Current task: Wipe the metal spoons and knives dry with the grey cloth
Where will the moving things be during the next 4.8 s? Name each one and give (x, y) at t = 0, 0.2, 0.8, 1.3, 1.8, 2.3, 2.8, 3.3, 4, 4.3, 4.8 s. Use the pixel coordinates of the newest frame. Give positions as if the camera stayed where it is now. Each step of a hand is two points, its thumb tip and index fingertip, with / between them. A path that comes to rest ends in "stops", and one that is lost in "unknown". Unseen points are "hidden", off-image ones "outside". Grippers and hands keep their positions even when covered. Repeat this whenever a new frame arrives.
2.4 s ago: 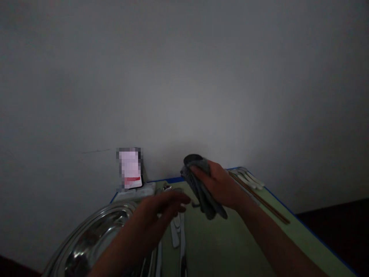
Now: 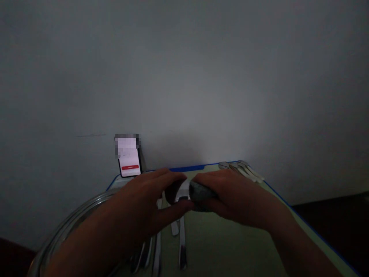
grey cloth: (201, 194) (204, 192) (206, 202) (221, 197) (224, 199) (227, 201) (216, 200) (208, 203) (206, 153) (203, 160) (210, 159)
large metal spoon: (186, 191) (184, 185) (187, 191) (186, 183) (188, 183) (188, 185) (186, 185) (173, 164) (184, 161) (184, 167) (191, 169)
left hand: (188, 203)/(186, 190) (178, 197)/(177, 184) (189, 184)/(179, 201) (173, 174)/(163, 198) (178, 176)/(167, 196) (177, 177)/(166, 197) (179, 176)/(169, 195) (180, 170)/(187, 171) (180, 165)/(179, 180) (186, 174)/(184, 192) (186, 178)/(187, 188)
right hand: (199, 200)/(196, 199) (200, 197)/(198, 196) (197, 198)/(197, 202) (204, 191)/(207, 194) (207, 191)/(209, 195) (210, 194)/(209, 197) (201, 194)/(202, 197) (191, 187)/(196, 195) (222, 138)/(199, 144) (219, 141)/(199, 150) (206, 149)/(205, 153)

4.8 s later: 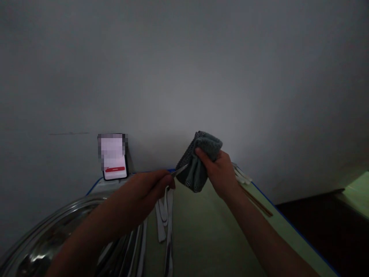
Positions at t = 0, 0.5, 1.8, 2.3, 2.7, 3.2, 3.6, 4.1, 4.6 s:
grey cloth: (199, 160) (196, 167) (209, 160) (197, 169) (186, 186) (198, 200) (204, 207) (203, 202) (203, 202)
large metal spoon: (180, 171) (176, 173) (186, 170) (199, 161) (181, 174) (160, 178) (163, 177) (227, 178) (228, 175)
left hand: (174, 180)/(175, 191) (169, 180)/(164, 195) (180, 179)/(176, 197) (186, 176)/(188, 186) (169, 162)/(167, 171) (142, 152)/(141, 159) (145, 151)/(142, 155) (178, 176)/(176, 168) (178, 186)/(176, 184)
right hand: (195, 150)/(194, 154) (193, 157)/(190, 155) (210, 141)/(197, 150) (201, 150)/(185, 160) (175, 173)/(174, 186) (182, 194)/(188, 207) (192, 206)/(184, 186) (218, 167)/(217, 171) (226, 172)/(225, 174)

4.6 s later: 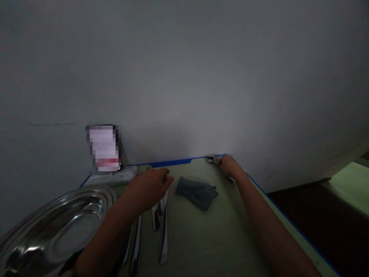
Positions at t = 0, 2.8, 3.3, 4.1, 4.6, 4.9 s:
grey cloth: (197, 192) (196, 190) (195, 189) (198, 163) (187, 171) (184, 180)
small metal spoon: hidden (162, 196) (174, 190) (179, 171) (169, 186) (172, 189)
left hand: (172, 177)/(170, 176) (167, 197)/(165, 199) (176, 195)/(173, 200) (179, 173)/(183, 181) (171, 187)/(173, 195) (174, 188)/(176, 195)
right hand: (221, 164)/(220, 166) (198, 199)/(196, 186) (194, 207)/(194, 181) (204, 156)/(201, 157) (197, 172)/(189, 161) (187, 173)/(186, 165)

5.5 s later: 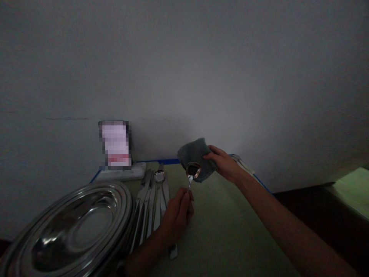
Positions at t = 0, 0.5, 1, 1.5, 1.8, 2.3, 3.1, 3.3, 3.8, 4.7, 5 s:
grey cloth: (197, 158) (214, 175) (206, 186) (200, 176) (200, 179) (202, 177) (200, 179) (199, 181) (202, 178) (200, 182) (198, 184)
small metal spoon: (189, 190) (195, 194) (198, 198) (194, 191) (194, 190) (199, 199) (201, 202) (199, 200) (202, 202) (196, 190) (194, 190)
left hand: (190, 193)/(193, 203) (196, 197)/(195, 208) (199, 199)/(198, 212) (198, 195)/(198, 207) (196, 193)/(198, 204) (203, 204)/(202, 215) (205, 209)/(203, 221) (205, 207)/(202, 218) (203, 215)/(199, 229) (199, 196)/(199, 212) (197, 194)/(199, 208)
right hand: (204, 157)/(201, 151) (226, 175)/(221, 169) (204, 183)/(201, 180) (202, 168)/(198, 176) (197, 176)/(196, 172) (206, 165)/(199, 172) (201, 169)/(195, 173) (198, 173)/(194, 175) (203, 166)/(200, 167) (197, 176)/(196, 176) (195, 186)/(194, 179)

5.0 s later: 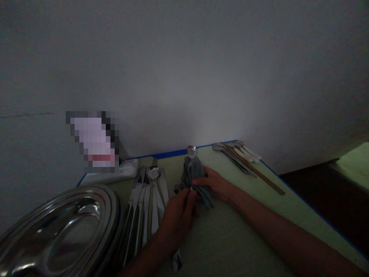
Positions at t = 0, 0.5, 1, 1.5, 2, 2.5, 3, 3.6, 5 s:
grey cloth: (196, 179) (195, 179) (195, 178) (198, 173) (199, 171) (201, 170) (199, 172) (203, 171) (200, 176)
small metal spoon: (191, 187) (191, 187) (194, 193) (195, 191) (194, 194) (194, 189) (193, 189) (196, 192) (194, 193)
left hand: (195, 190)/(198, 207) (195, 191)/(198, 207) (196, 200)/(195, 218) (197, 197)/(201, 208) (198, 202)/(195, 221) (196, 195)/(197, 215) (197, 194)/(197, 217) (201, 200)/(199, 225) (200, 198)/(200, 219)
right hand: (192, 182)/(191, 174) (191, 183)/(191, 175) (192, 173)/(190, 171) (194, 167)/(194, 166) (198, 162)/(199, 158) (202, 160)/(198, 162) (197, 165)/(199, 157) (202, 158)/(198, 164) (197, 163)/(193, 164)

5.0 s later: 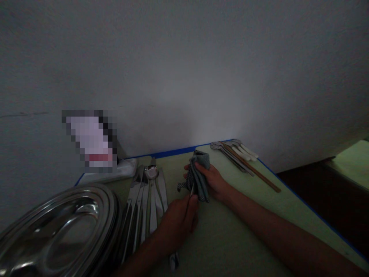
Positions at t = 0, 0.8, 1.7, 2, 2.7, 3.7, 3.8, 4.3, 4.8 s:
small metal spoon: (191, 192) (189, 189) (189, 185) (189, 187) (190, 193) (191, 196) stops
left hand: (198, 196)/(197, 217) (196, 193)/(195, 212) (192, 191)/(189, 216) (193, 192)/(190, 216) (199, 199)/(195, 214) (198, 202)/(193, 221) (199, 203)/(193, 223) (202, 206)/(195, 225) (200, 201)/(196, 221)
right hand: (195, 162)/(191, 163) (196, 159)/(187, 164) (201, 156)/(188, 156) (201, 156)/(188, 156) (200, 156)/(188, 157) (193, 168)/(193, 159) (193, 166)/(194, 160) (195, 161)/(191, 165) (191, 164)/(189, 167)

